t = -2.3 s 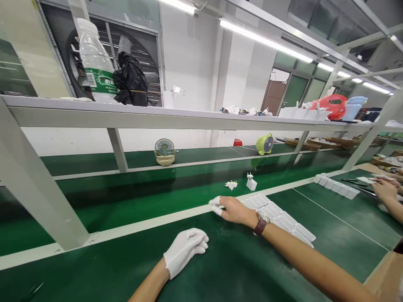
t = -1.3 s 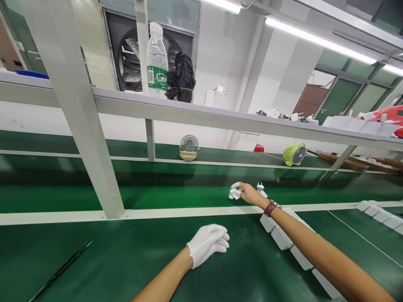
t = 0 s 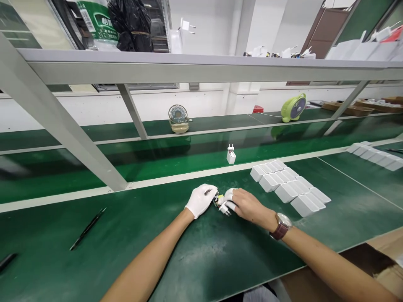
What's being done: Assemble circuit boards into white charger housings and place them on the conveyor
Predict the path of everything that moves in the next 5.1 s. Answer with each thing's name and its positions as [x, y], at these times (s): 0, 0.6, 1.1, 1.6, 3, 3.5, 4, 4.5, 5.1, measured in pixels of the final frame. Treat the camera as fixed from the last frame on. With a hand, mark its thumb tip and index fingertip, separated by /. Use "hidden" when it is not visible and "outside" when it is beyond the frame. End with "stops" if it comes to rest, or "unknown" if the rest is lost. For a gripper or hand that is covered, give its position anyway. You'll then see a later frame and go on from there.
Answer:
circuit board with white plug: [219, 201] [217, 196] [213, 183] [217, 182] hidden [226, 179] [233, 182] [227, 182] [218, 185]
white charger housing: [283, 194] [283, 194] [283, 194] [283, 194] [283, 194] [279, 185] [230, 170] [189, 187] [195, 199]
left hand: [215, 191]/[218, 191] [212, 190]/[214, 194] [202, 185]/[202, 178] [206, 184]/[205, 178] [260, 182]/[263, 176] [280, 180]/[276, 179] [242, 171]/[238, 170] [203, 188]/[197, 186] [205, 204]/[200, 187]
right hand: [229, 202]/[224, 203] [219, 207]/[216, 197] [217, 196]/[217, 185] [216, 192]/[216, 180] unknown

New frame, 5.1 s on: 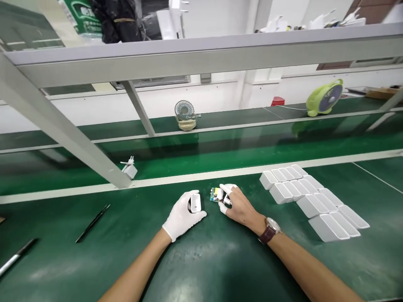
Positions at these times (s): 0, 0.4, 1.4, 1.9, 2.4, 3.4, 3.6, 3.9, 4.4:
circuit board with white plug: [216, 195] [209, 202] [206, 208] [207, 209] [209, 208] [208, 208] [209, 209] [209, 207] [201, 203]
white charger housing: [195, 203] [196, 205] [199, 210] [200, 210] [201, 210] [200, 210] [201, 211] [205, 212] [204, 206]
left hand: [203, 211]/[199, 192] [198, 209]/[195, 190] [198, 212]/[202, 194] [199, 212]/[204, 196] [201, 212]/[205, 195] [202, 212]/[205, 196] [204, 215]/[206, 198] [207, 217]/[208, 200] [205, 215]/[199, 193]
right hand: [223, 201]/[219, 186] [219, 212]/[217, 193] [218, 219]/[214, 197] [217, 219]/[212, 197] [217, 219]/[213, 196] [216, 219]/[214, 196] [215, 221]/[215, 197] [213, 226]/[217, 194] [215, 217]/[209, 203]

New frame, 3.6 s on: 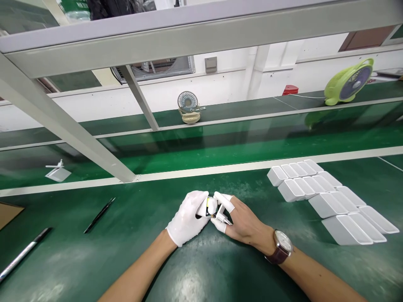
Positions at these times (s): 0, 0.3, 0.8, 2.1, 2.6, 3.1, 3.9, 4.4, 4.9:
circuit board with white plug: [211, 206] [211, 204] [203, 198] [194, 201] [194, 205] [194, 208] [200, 205] stops
white charger housing: [203, 206] [207, 208] [204, 203] [204, 209] [202, 214] [197, 215] [202, 211] stops
left hand: [206, 211]/[208, 195] [209, 213]/[211, 196] [207, 211]/[201, 188] [200, 208]/[201, 189] [197, 213]/[200, 195] [181, 194]/[190, 184] [195, 198]/[199, 191] stops
right hand: [218, 218]/[217, 193] [215, 223]/[219, 190] [218, 214]/[211, 200] [215, 219]/[206, 211] [212, 221]/[202, 213] [208, 215]/[195, 210] [211, 215]/[206, 204] [212, 215]/[205, 205] [211, 213]/[210, 205]

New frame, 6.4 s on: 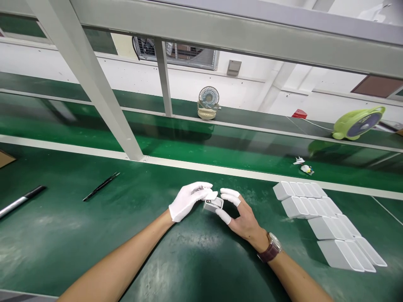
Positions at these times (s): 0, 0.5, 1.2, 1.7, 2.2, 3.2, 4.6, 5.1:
circuit board with white plug: [212, 198] [218, 196] [238, 193] [240, 194] [245, 193] [221, 199] hidden [208, 135]
white charger housing: [213, 205] [219, 204] [236, 202] [238, 203] [242, 202] [226, 204] hidden [212, 142]
circuit board with white plug: [307, 169] [307, 169] [307, 169] [307, 169] [307, 169] [307, 169] [307, 169] [245, 149]
left hand: [208, 191]/[212, 186] [209, 191]/[212, 186] [209, 190]/[211, 185] [209, 190]/[211, 186] [209, 190]/[211, 186] [219, 207]/[217, 187] unknown
right hand: [221, 210]/[222, 196] [217, 213]/[218, 195] [219, 213]/[221, 197] [219, 214]/[222, 199] [218, 213]/[213, 197] [227, 196]/[218, 193] [219, 210]/[215, 196] [218, 211]/[213, 201]

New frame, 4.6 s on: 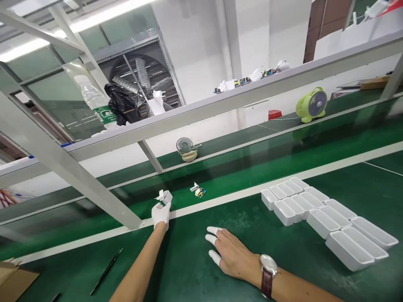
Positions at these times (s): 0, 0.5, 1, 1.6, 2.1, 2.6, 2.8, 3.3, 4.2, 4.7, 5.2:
circuit board with white plug: [200, 192] [193, 192] [242, 230] [235, 232] [230, 234] [230, 234] [230, 234] [229, 236] [212, 240] [209, 245] [206, 248]
white charger housing: [284, 213] [284, 213] [284, 213] [284, 213] [272, 209] [196, 221] [196, 237] [200, 241] [200, 242] [203, 247] [203, 250]
right hand: [214, 252]/[206, 237] [211, 254]/[206, 244] [209, 275]/[210, 268] [212, 274]/[216, 275] [213, 273]/[218, 275] [224, 246]/[217, 222] [238, 243]/[223, 218] [233, 248]/[222, 221] [221, 249]/[210, 228] [219, 254]/[206, 238] [218, 260]/[206, 240]

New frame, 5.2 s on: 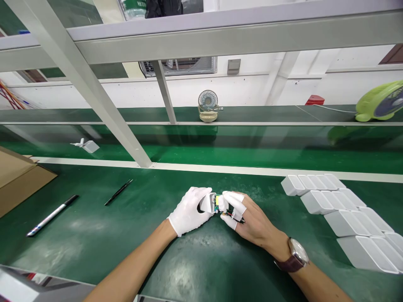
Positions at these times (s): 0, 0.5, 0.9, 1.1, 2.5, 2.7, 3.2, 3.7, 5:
circuit board with white plug: [219, 203] [217, 205] [217, 206] [217, 205] [216, 210] [216, 209] [205, 199] [205, 201] [208, 203]
white charger housing: [208, 203] [207, 206] [207, 206] [208, 206] [209, 206] [209, 204] [214, 207] stops
left hand: [210, 209]/[212, 190] [212, 212]/[214, 192] [212, 212]/[214, 193] [211, 212]/[214, 193] [214, 213]/[217, 205] [217, 213]/[215, 194] [211, 206]/[209, 189] [206, 198]/[205, 186] [204, 195]/[208, 189]
right hand: [228, 216]/[224, 197] [227, 217]/[222, 198] [227, 217]/[222, 198] [227, 218]/[222, 199] [232, 208]/[224, 196] [228, 211]/[220, 199] [224, 217]/[213, 208] [221, 219]/[210, 209] [221, 216]/[217, 203]

